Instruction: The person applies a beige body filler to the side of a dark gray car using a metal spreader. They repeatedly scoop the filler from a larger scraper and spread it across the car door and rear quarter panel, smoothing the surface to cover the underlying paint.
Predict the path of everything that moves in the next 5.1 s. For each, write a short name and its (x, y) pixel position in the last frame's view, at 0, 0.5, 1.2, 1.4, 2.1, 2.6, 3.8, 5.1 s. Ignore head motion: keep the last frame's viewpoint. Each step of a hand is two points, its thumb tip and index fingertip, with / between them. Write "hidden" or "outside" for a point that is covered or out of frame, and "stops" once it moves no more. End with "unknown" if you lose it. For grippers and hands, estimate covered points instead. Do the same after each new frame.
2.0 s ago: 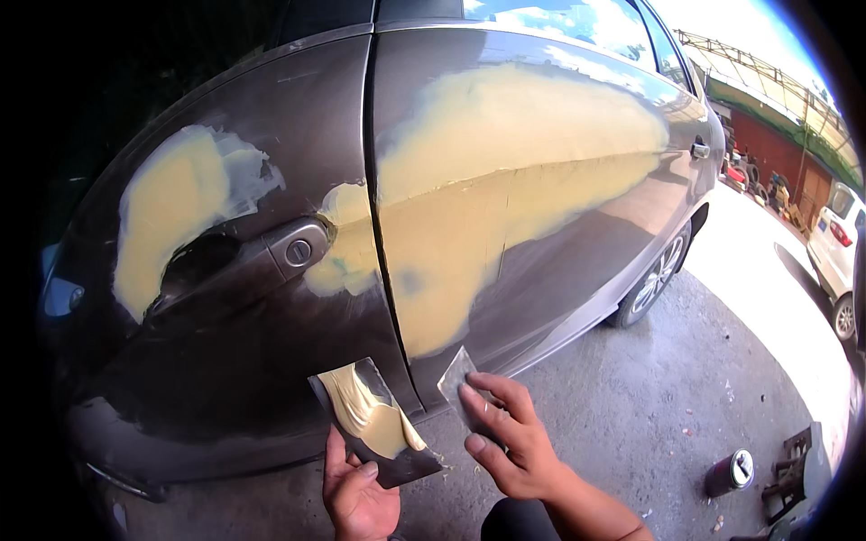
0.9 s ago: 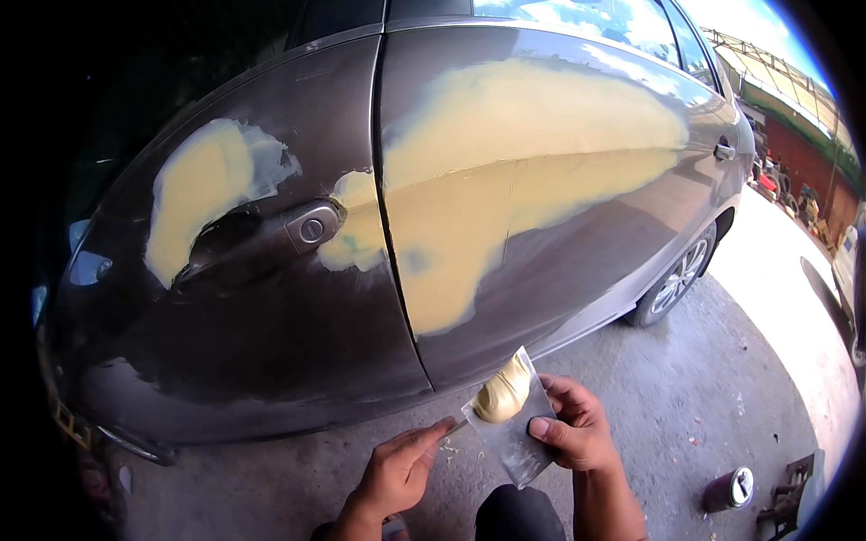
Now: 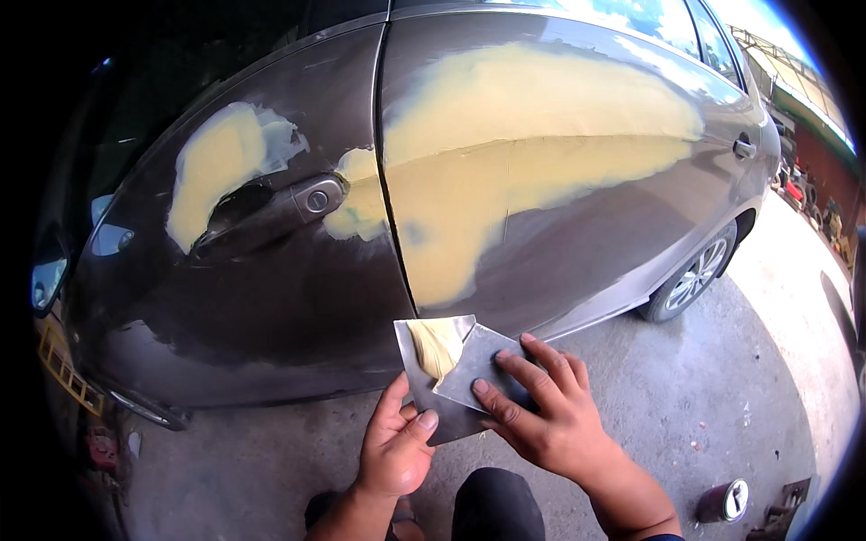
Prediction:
larger metal scraper with beige filler: (441, 379) (405, 368) (440, 354) (440, 346) (442, 326) (446, 327) (397, 344) (377, 347)
small metal spreader: (487, 373) (540, 326) (525, 137) (483, 105) (464, 105) (463, 92) (493, 352) (547, 156)
left hand: (429, 416)/(418, 363) (392, 404)/(383, 355) (416, 380)/(423, 341) (418, 378)/(422, 333) (418, 363)/(424, 314) (422, 362)/(430, 313) (385, 385)/(374, 326) (365, 384)/(352, 331)
right hand: (494, 420)/(483, 386) (560, 369)/(548, 334) (561, 152)/(508, 150) (515, 131)/(464, 131) (508, 95)/(453, 118) (489, 99)/(441, 88) (508, 400)/(473, 352) (567, 191)/(531, 154)

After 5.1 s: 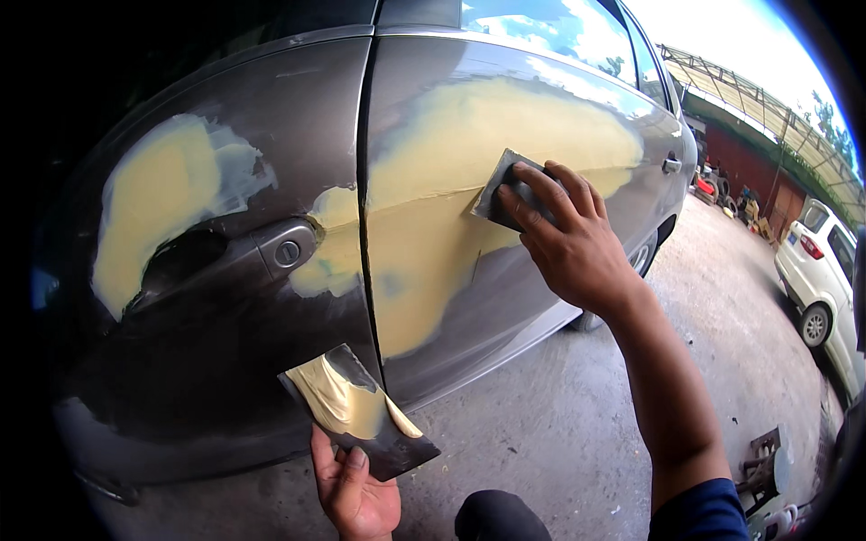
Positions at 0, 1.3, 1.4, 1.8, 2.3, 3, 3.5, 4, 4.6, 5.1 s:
larger metal scraper with beige filler: (359, 413) (334, 415) (332, 415) (328, 415) (326, 412) (327, 412) (328, 412) (330, 411) (347, 410) (378, 409)
small metal spreader: (518, 195) (504, 221) (510, 218) (474, 221) (439, 251) (445, 232) (508, 222) (460, 288) (469, 326) (518, 409)
right hand: (537, 229)/(504, 193) (477, 254)/(508, 207) (482, 247)/(514, 202) (452, 253)/(478, 209) (427, 297)/(441, 245) (429, 277)/(448, 222) (481, 259)/(508, 211) (456, 323)/(464, 276) (465, 359)/(464, 319) (530, 427)/(507, 398)

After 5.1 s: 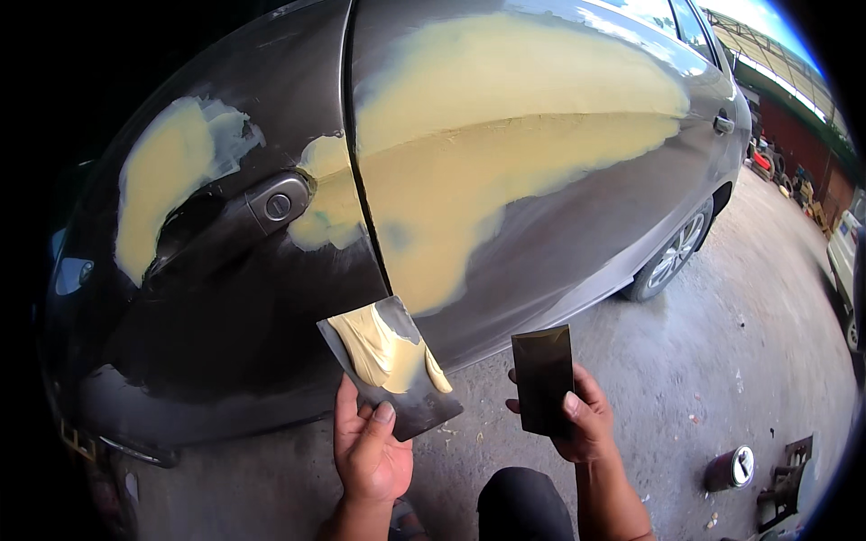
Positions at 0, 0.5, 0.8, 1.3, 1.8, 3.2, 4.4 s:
larger metal scraper with beige filler: (388, 368) (476, 414) (485, 423) (508, 393) (439, 360) (427, 374) (424, 377)
small metal spreader: (544, 380) (510, 434) (581, 395) (613, 359) (582, 323) (532, 155) (531, 168)
left hand: (388, 414)/(363, 350) (468, 449)/(479, 411) (458, 439)/(469, 408) (488, 421)/(480, 369) (440, 416)/(417, 367) (418, 409)/(403, 357) (417, 413)/(402, 359)
right hand: (554, 402)/(534, 366) (525, 432)/(522, 397) (594, 420)/(594, 381) (590, 412)/(603, 369) (572, 361)/(577, 324) (520, 205)/(525, 146) (520, 214)/(526, 157)

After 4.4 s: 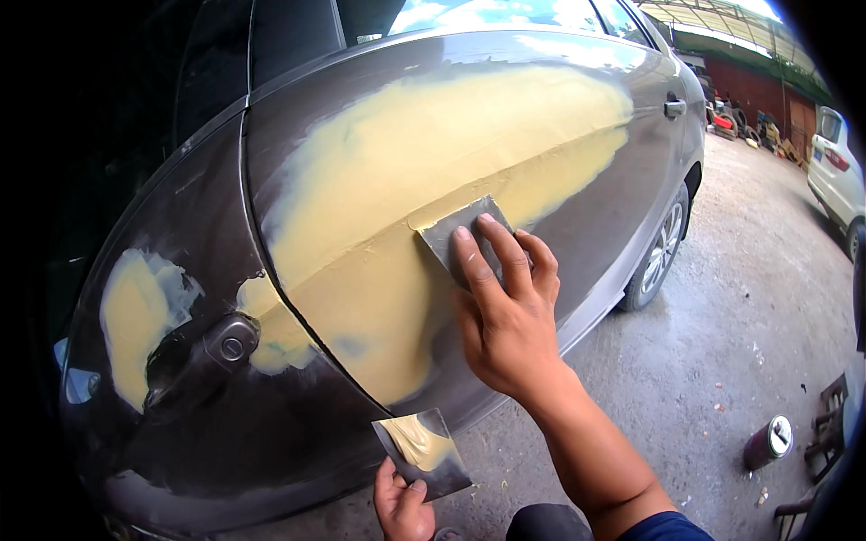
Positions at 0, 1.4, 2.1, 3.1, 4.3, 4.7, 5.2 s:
small metal spreader: (470, 243) (463, 231) (506, 238) (491, 428) (517, 208) (505, 207) (509, 214)
right hand: (471, 292)/(460, 235) (469, 288)/(454, 226) (501, 286)/(499, 229) (510, 465)/(494, 433) (506, 249)/(515, 196) (496, 249)/(503, 199) (503, 255)/(508, 208)

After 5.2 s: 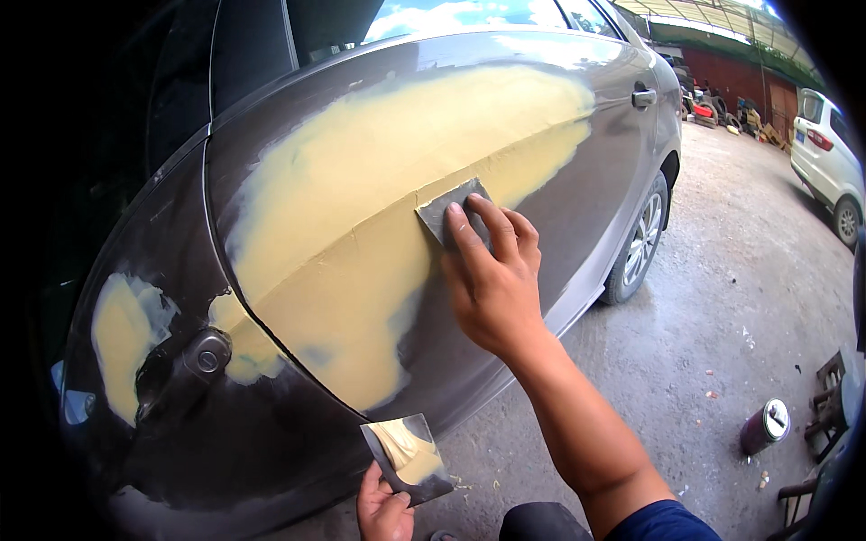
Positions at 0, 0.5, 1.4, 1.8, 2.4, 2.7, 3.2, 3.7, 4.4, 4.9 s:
small metal spreader: (457, 219) (467, 221) (474, 212) (466, 239) (452, 246) (428, 224) (455, 285) (469, 258) (428, 289) (463, 237)
right hand: (456, 260)/(455, 214) (465, 260)/(463, 211) (471, 252)/(469, 203) (462, 280)/(457, 232) (450, 290)/(446, 240) (426, 270)/(423, 221) (460, 325)/(449, 283) (472, 298)/(467, 252) (430, 330)/(422, 284) (462, 276)/(462, 226)

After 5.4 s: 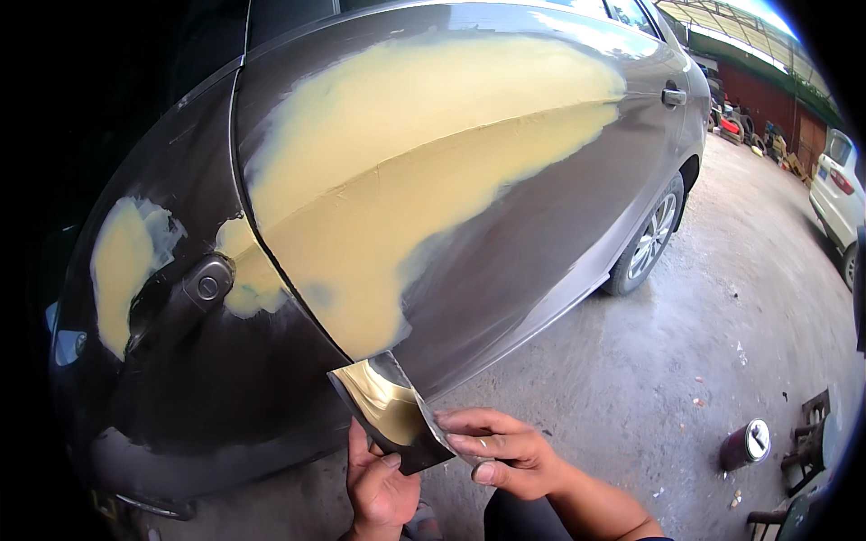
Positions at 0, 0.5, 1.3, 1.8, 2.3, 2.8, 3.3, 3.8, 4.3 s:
larger metal scraper with beige filler: (391, 413) (384, 418) (436, 476) (435, 437) (317, 413) (289, 412) (275, 401) (271, 404) (272, 407)
small metal spreader: (438, 430) (492, 462) (483, 463) (494, 414) (544, 368) (580, 202) (525, 158) (517, 152) (505, 199)
left hand: (395, 465)/(368, 395) (406, 475)/(365, 408) (417, 484)/(422, 453) (424, 469)/(409, 426) (311, 446)/(292, 404) (277, 428)/(274, 398) (268, 421)/(259, 385) (266, 426)/(255, 389) (269, 428)/(258, 392)
right hand: (473, 479)/(450, 443) (513, 467)/(499, 437) (518, 482)/(485, 481) (503, 466)/(494, 432) (570, 379)/(543, 354) (565, 238)/(579, 188) (518, 203)/(524, 148) (510, 195)/(514, 144) (499, 237)/(502, 189)

